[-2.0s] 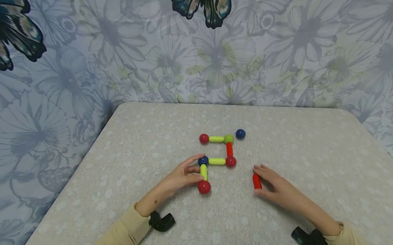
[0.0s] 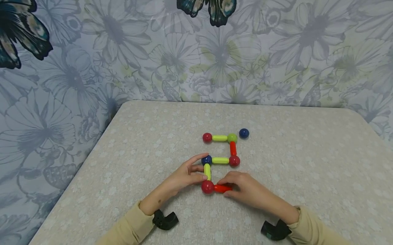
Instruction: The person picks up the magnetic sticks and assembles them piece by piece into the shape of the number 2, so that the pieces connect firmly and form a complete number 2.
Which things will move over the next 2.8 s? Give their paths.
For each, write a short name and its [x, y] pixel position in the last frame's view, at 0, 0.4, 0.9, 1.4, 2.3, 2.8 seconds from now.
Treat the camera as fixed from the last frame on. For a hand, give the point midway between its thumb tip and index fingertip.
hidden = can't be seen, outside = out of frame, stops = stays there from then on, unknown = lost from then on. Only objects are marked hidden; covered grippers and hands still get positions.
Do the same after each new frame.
dark blue magnetic ball: [244, 133] [244, 133] [244, 133] [244, 133] [246, 135] [243, 171]
left hand: [202, 165] [208, 175] [210, 192] stops
right hand: [215, 190] [214, 191] [215, 191] [233, 158] [239, 133] [235, 171]

